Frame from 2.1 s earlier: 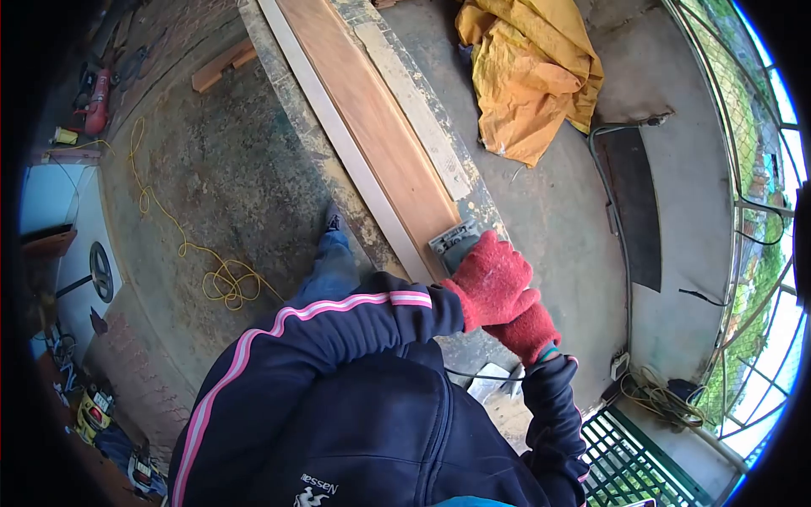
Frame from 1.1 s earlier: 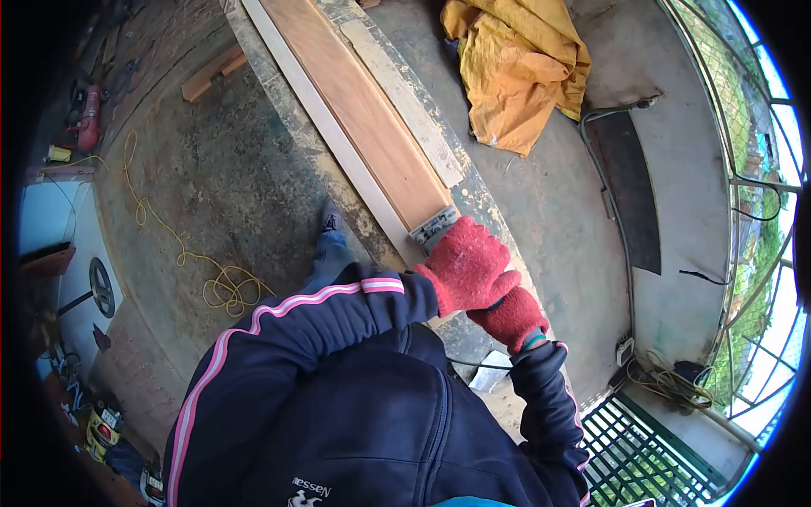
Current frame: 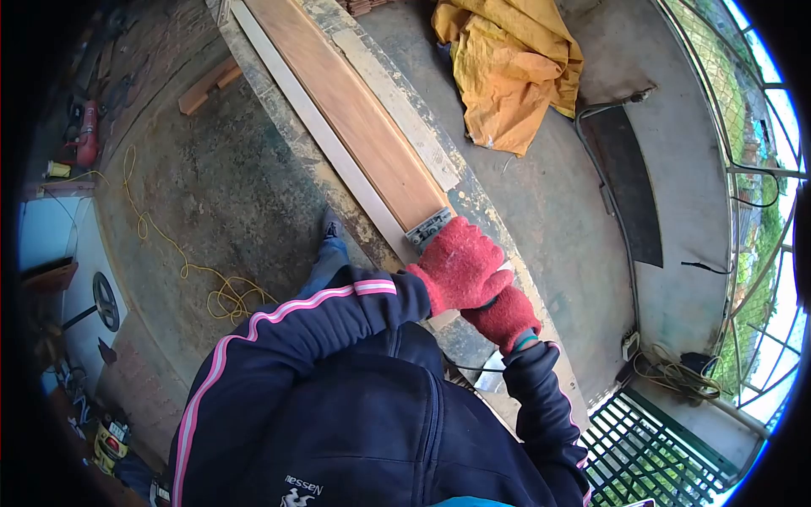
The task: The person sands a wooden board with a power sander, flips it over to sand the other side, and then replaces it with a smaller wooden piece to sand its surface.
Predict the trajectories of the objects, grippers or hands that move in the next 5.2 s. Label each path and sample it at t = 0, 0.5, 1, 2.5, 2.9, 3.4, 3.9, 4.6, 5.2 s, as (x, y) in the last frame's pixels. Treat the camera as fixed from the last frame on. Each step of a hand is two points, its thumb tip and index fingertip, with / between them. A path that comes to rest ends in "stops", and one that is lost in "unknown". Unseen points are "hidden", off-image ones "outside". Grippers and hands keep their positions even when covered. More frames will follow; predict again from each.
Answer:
teal and black power sander: (450, 250) (453, 254) (475, 260) (352, 96) (295, 36) (402, 171) (469, 291) (317, 66) (369, 137)
left hand: (506, 275)/(490, 261) (483, 225)/(466, 219) (507, 236)/(479, 227) (369, 48)/(359, 59) outside/(301, 5) (417, 107)/(403, 120) (507, 287)/(487, 270) (327, 25)/(327, 30) (386, 88)/(375, 93)
right hand: (461, 308)/(474, 293) (449, 270)/(458, 257) (470, 287)/(484, 267) (352, 131)/(379, 128) (303, 63)/(325, 62) (401, 203)/(423, 195) (459, 324)/(474, 305) (315, 93)/(345, 90) (373, 168)/(391, 161)

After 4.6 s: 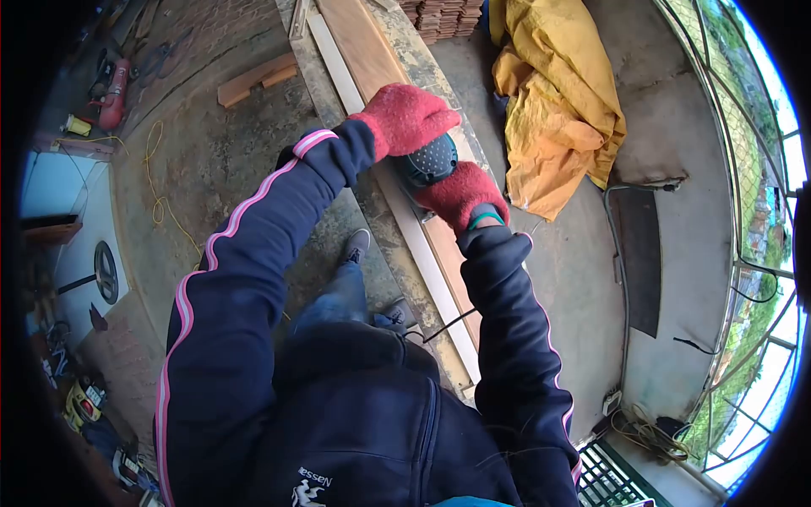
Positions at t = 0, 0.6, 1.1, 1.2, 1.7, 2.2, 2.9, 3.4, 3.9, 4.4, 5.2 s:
teal and black power sander: (427, 161) (471, 261) (517, 388) (522, 389) (489, 252) (433, 140) (516, 368) (511, 357) (428, 166) (453, 236) (506, 370)
left hand: (451, 120)/(443, 119) (503, 227)/(487, 220) (553, 390)/(539, 378) (557, 388)/(543, 375) (527, 216)/(506, 211) (460, 95)/(452, 95) (558, 358)/(543, 345) (552, 343)/(536, 332) (458, 116)/(442, 119) (484, 190)/(467, 188) (538, 356)/(520, 346)
right hand: (421, 194)/(446, 190) (468, 291)/(478, 278) (504, 410)/(517, 395) (506, 409)/(518, 392) (487, 281)/(503, 275) (440, 179)/(456, 176) (505, 384)/(515, 379) (500, 375)/(513, 366) (435, 200)/(453, 206) (449, 269)/(471, 257) (496, 384)/(510, 372)

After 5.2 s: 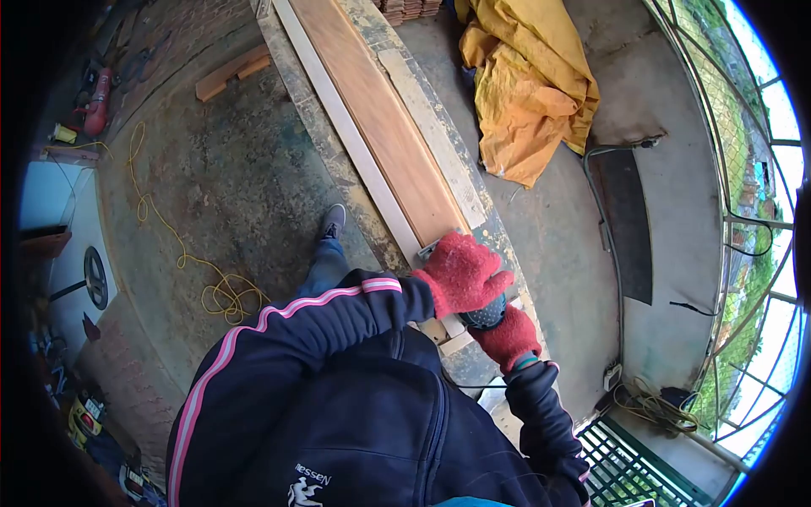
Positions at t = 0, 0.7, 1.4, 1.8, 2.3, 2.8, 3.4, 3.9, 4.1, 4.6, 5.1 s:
teal and black power sander: (478, 304) (474, 289) (454, 258) (426, 200) (502, 331) (447, 196) (504, 325) (489, 256) (450, 191) (472, 260) (500, 310)
left hand: (509, 279)/(487, 271) (501, 255)/(483, 252) (481, 220)/(466, 215) (451, 157)/(437, 158) (535, 309)/(516, 301) (471, 154)/(457, 155) (539, 302)/(519, 294) (516, 217)/(496, 216) (473, 146)/(458, 150) (514, 229)/(497, 224) (546, 306)/(531, 292)
right hand: (470, 324)/(486, 313) (469, 313)/(481, 296) (447, 283)/(466, 268) (431, 240)/(451, 228) (490, 351)/(504, 336) (445, 229)/(465, 221) (494, 347)/(508, 332) (486, 282)/(497, 271) (452, 229)/(467, 218) (460, 284)/(471, 278) (473, 321)/(480, 330)

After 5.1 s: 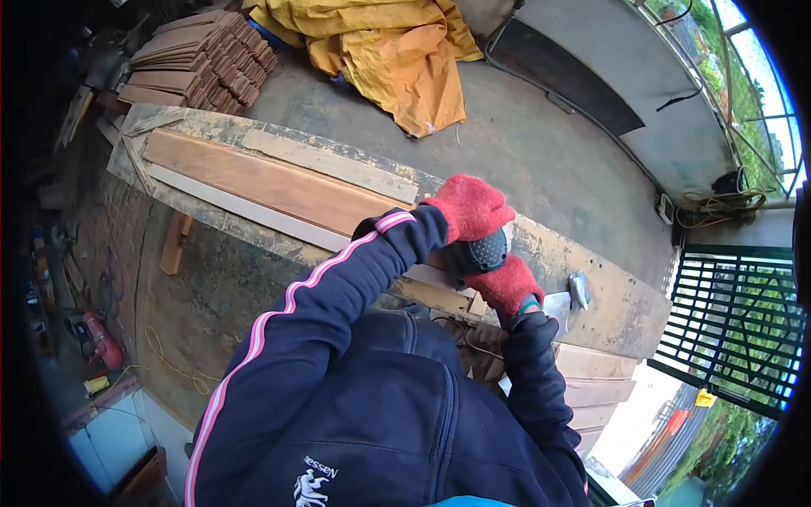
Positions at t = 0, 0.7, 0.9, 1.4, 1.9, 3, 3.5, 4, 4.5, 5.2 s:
teal and black power sander: (479, 248) (481, 253) (448, 235) (497, 251) (421, 219) (474, 238) (291, 173) (313, 185) (495, 243) (377, 232)
left hand: (510, 216)/(491, 214) (503, 220)/(489, 219) (462, 198)/(451, 201) (515, 212)/(501, 214) (425, 181)/(404, 196) (476, 198)/(458, 212) (280, 137)/(281, 149) (305, 143)/(305, 160) (505, 200)/(487, 209) (368, 187)/(361, 198)
right hand: (466, 275)/(484, 276) (469, 279)/(487, 276) (448, 265)/(461, 255) (494, 275)/(502, 263) (448, 242)/(451, 232) (486, 263)/(493, 249) (321, 191)/(332, 184) (343, 208)/(355, 198) (504, 272)/(514, 254) (393, 253)/(408, 240)

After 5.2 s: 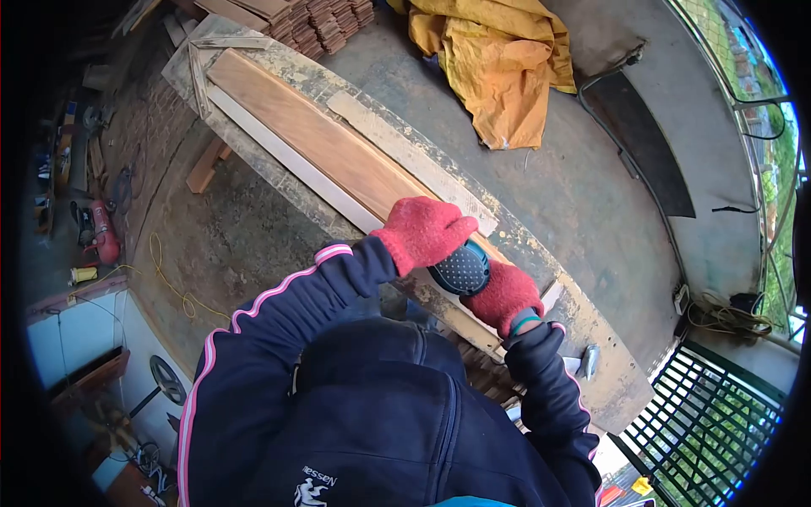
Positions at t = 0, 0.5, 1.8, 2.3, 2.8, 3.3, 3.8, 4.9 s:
teal and black power sander: (457, 267) (355, 177) (449, 237) (304, 134) (235, 79) (195, 48) (210, 51) (204, 43)
left hand: (470, 224)/(453, 228) (357, 134)/(354, 140) (469, 206)/(450, 200) (309, 85)/(308, 93) (234, 42)/(235, 51) (196, 23)/(197, 30) (213, 20)/(215, 29) (206, 14)/(209, 20)
right hand: (464, 293)/(478, 281) (380, 209)/(392, 203) (460, 268)/(476, 247) (313, 157)/(333, 156) (238, 95)/(262, 86) (196, 59)/(213, 53) (207, 65)/(230, 57) (206, 57)/(220, 52)

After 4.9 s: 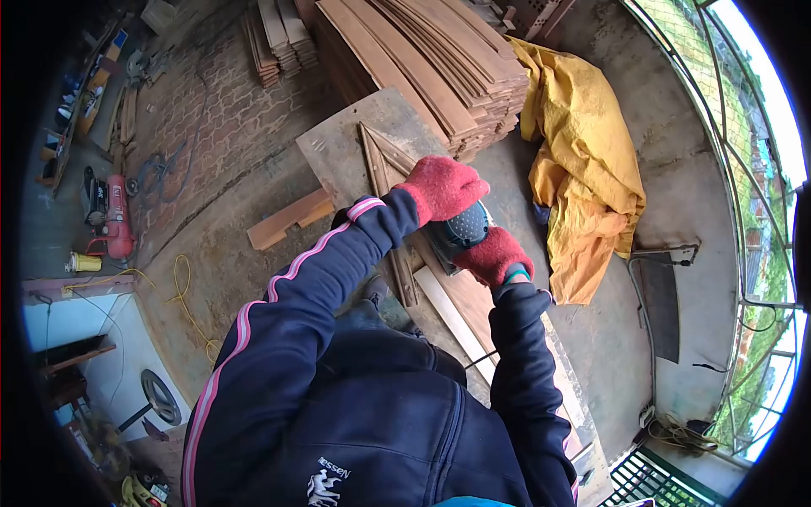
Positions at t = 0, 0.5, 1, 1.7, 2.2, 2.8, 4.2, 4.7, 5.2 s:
teal and black power sander: (457, 227) (451, 235) (500, 319) (449, 234) (507, 334) (447, 228) (477, 292) (496, 330) (444, 226)
left hand: (484, 188)/(471, 187) (474, 196)/(461, 196) (527, 290)/(510, 285) (472, 189)/(458, 190) (539, 309)/(524, 303) (468, 184)/(455, 188) (501, 255)/(486, 254) (525, 300)/(509, 296) (467, 185)/(456, 185)
right hand: (458, 256)/(474, 256) (454, 269)/(470, 256) (492, 344)/(509, 330) (453, 264)/(467, 263) (496, 357)/(512, 349) (453, 262)/(469, 249) (471, 318)/(489, 307) (485, 351)/(505, 342) (444, 259)/(461, 248)

